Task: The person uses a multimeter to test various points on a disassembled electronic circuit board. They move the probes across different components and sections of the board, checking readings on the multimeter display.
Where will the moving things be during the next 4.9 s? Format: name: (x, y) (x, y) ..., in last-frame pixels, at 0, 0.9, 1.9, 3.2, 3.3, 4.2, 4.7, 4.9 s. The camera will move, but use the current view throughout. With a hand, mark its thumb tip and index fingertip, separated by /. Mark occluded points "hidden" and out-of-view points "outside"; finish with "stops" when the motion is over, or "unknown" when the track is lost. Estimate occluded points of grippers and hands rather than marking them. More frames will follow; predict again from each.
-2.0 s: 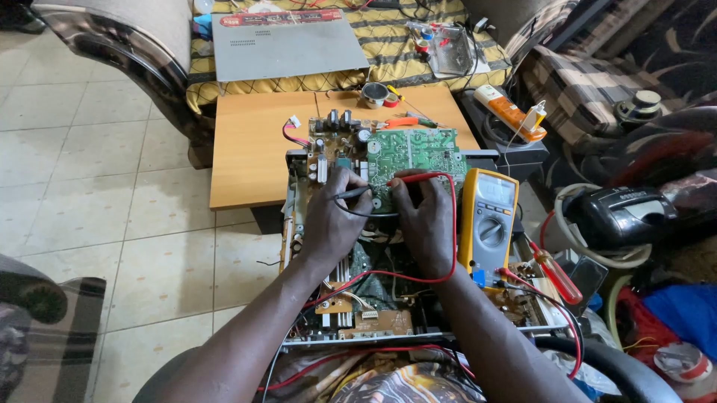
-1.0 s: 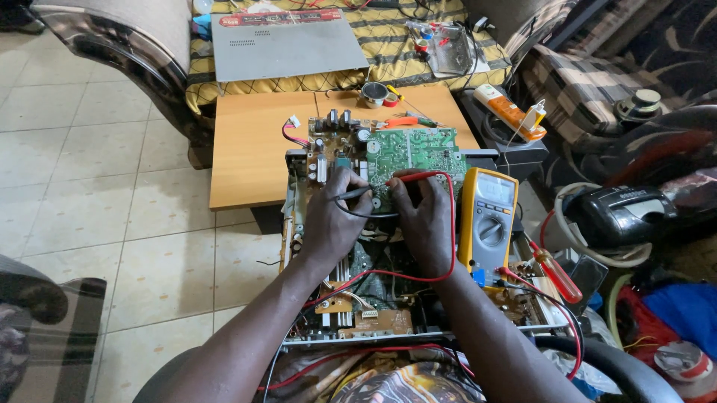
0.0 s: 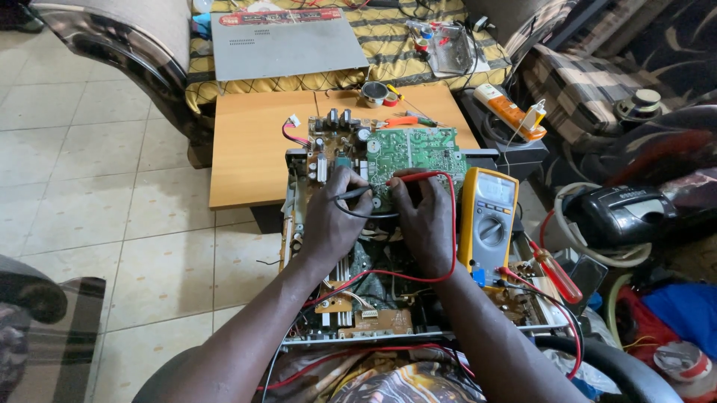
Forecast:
red multimeter probe: (413, 177) (436, 175) stops
right hand: (394, 177)/(393, 174) (419, 174)/(421, 169) stops

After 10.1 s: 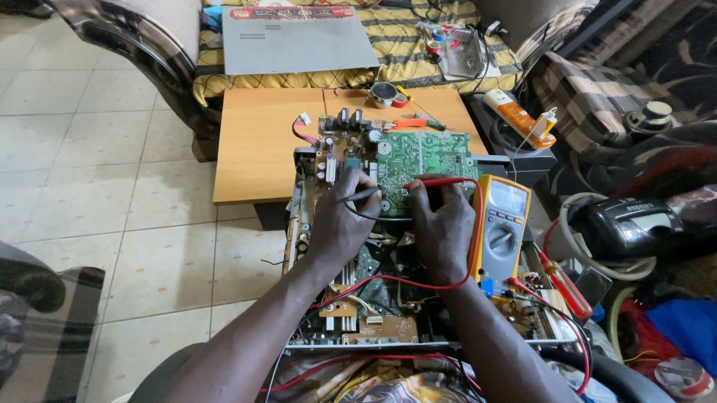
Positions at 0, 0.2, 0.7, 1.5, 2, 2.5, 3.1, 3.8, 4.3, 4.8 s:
right hand: (418, 179)/(418, 174) (418, 179)/(418, 176) (405, 188)/(413, 184) stops

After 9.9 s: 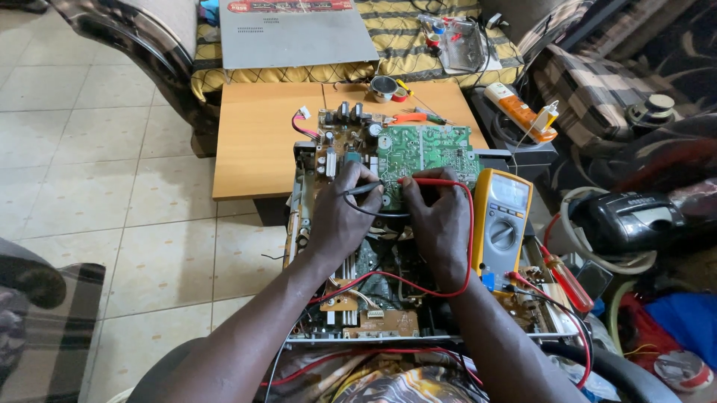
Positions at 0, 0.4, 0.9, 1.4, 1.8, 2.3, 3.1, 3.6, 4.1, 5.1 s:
black multimeter probe: (362, 188) (362, 188) (362, 188) (362, 189) (363, 188) (362, 188) (361, 189) (364, 187) (374, 187) (376, 183)
red multimeter probe: (427, 181) (427, 181) (427, 181) (427, 181) (430, 180) (433, 179) (455, 183) (460, 179) (463, 185) (448, 184)
left hand: (380, 189)/(378, 184) (380, 188)/(378, 183) (381, 188)/(379, 184) (381, 189)/(379, 183) (380, 188)/(378, 182) (382, 189)/(380, 183) (381, 189)/(379, 185) (387, 186)/(383, 182) (397, 184)/(392, 182) (395, 180)/(397, 174)
right hand: (406, 180)/(415, 178) (404, 180)/(413, 178) (404, 180)/(411, 177) (406, 178)/(414, 177) (411, 176)/(415, 177) (418, 173)/(420, 176) (437, 176)/(437, 175) (449, 168)/(444, 172) (454, 178)/(451, 180) (439, 178)/(433, 173)

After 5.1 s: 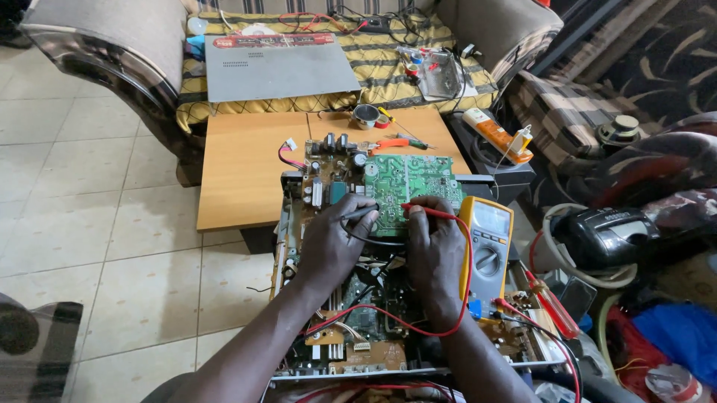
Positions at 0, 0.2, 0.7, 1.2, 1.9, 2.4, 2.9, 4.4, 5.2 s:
black multimeter probe: (358, 213) (357, 210) (354, 203) (349, 199) (351, 198) stops
red multimeter probe: (429, 212) (428, 210) (420, 218) (413, 217) (419, 211) stops
left hand: (377, 209)/(379, 203) (376, 209)/(377, 201) (371, 199)/(372, 193) (369, 195)/(367, 187) (369, 198)/(367, 192) (371, 192)/(370, 188) (371, 194)/(373, 186) (369, 197)/(371, 191) (369, 199)/(371, 192)
right hand: (419, 206)/(414, 201) (414, 204)/(411, 198) (406, 212)/(406, 204) (396, 213)/(398, 203) (404, 204)/(403, 197) (402, 206)/(407, 199) (409, 204)/(407, 197) stops

